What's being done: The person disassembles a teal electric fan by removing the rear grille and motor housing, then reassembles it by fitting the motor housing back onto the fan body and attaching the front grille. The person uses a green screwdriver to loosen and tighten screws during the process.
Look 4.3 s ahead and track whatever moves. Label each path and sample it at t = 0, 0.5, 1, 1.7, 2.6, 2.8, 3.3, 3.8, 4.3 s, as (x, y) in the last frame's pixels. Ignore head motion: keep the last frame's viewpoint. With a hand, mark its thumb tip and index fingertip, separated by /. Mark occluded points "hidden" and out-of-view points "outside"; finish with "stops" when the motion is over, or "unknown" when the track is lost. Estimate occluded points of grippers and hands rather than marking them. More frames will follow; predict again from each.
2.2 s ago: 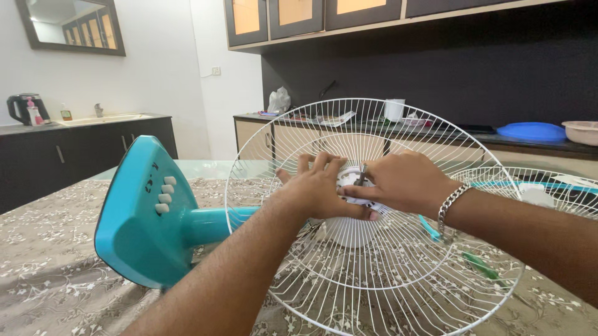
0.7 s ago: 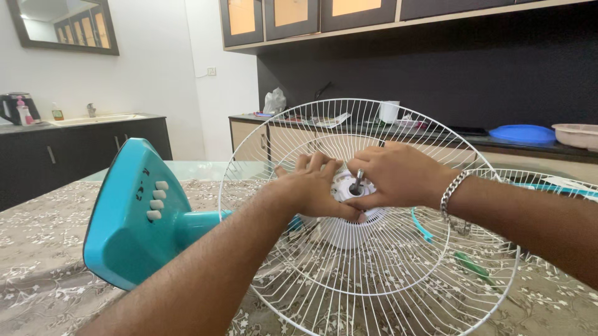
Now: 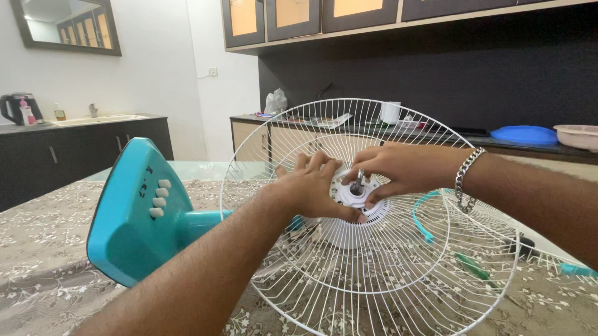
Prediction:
right hand: (370, 208)/(344, 185) (369, 205)/(341, 185) (361, 207)/(364, 182) (360, 206)/(352, 179) (366, 207)/(373, 186) (361, 209)/(372, 188) (345, 203)/(382, 205) (373, 204)/(373, 185) (352, 206)/(381, 197)

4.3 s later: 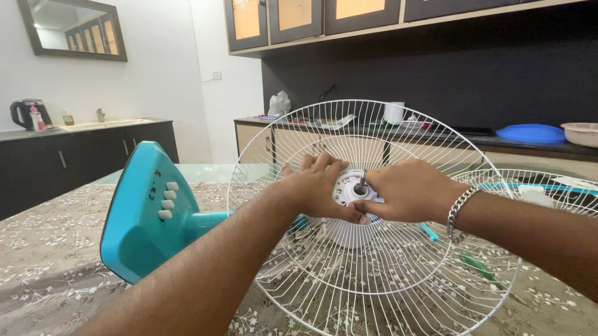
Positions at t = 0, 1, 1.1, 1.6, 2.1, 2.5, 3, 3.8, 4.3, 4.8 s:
right hand: (357, 207)/(385, 197) (376, 193)/(358, 179) (378, 197)/(362, 181) (379, 195)/(368, 184) (373, 204)/(383, 182) (363, 209)/(381, 190) (352, 200)/(381, 199) (378, 197)/(359, 176) (375, 206)/(369, 179) (370, 208)/(371, 186)

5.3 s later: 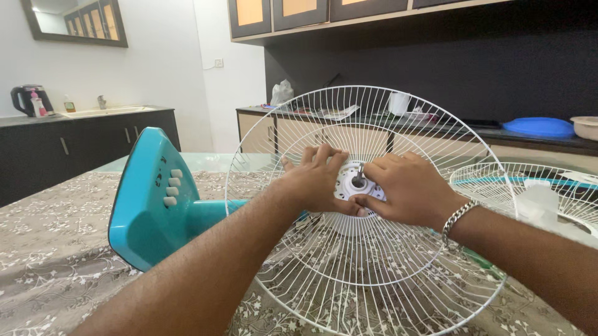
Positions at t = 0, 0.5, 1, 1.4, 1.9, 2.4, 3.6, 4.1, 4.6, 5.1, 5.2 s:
teal table fan body: (183, 212) (183, 212) (186, 212) (183, 214) (187, 205) (184, 218) (185, 189) (184, 206) stops
white plastic lock nut: (359, 185) (360, 183) (361, 188) (365, 193) (367, 195) (365, 190) (359, 191) stops
left hand: (363, 221)/(343, 155) (366, 211)/(349, 159) (360, 212)/(353, 178) (363, 217)/(360, 179) (349, 209)/(370, 187) (382, 221)/(351, 172) (363, 214)/(375, 184) (332, 181)/(336, 145) (235, 155)/(249, 159) stops
right hand: (355, 202)/(368, 183) (361, 194)/(380, 184) (364, 184)/(358, 180) (373, 190)/(362, 185) (373, 188)/(363, 186) (369, 185)/(361, 180) (367, 187)/(361, 183) (375, 188)/(376, 171) (484, 210)/(465, 229) (469, 198)/(461, 218) (487, 198)/(493, 206)

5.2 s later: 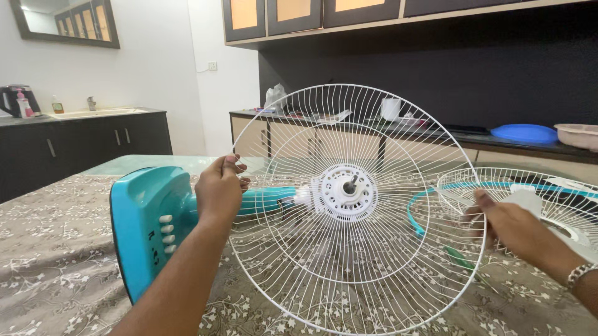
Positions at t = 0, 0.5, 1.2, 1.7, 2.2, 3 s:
translucent three-blade fan propeller: (529, 203) (536, 220) (556, 61) (405, 152) (364, 166) (365, 178)
left hand: (230, 158)/(240, 160) (237, 163)/(223, 152) (297, 119)/(300, 126) (378, 142)/(384, 146) (345, 158)/(342, 155) (344, 174)/(333, 170)
right hand: (478, 202)/(483, 210) (527, 245)/(558, 236) (558, 140)/(564, 132) (431, 168)/(445, 170) (426, 187)/(445, 148) (519, 242)/(511, 232)

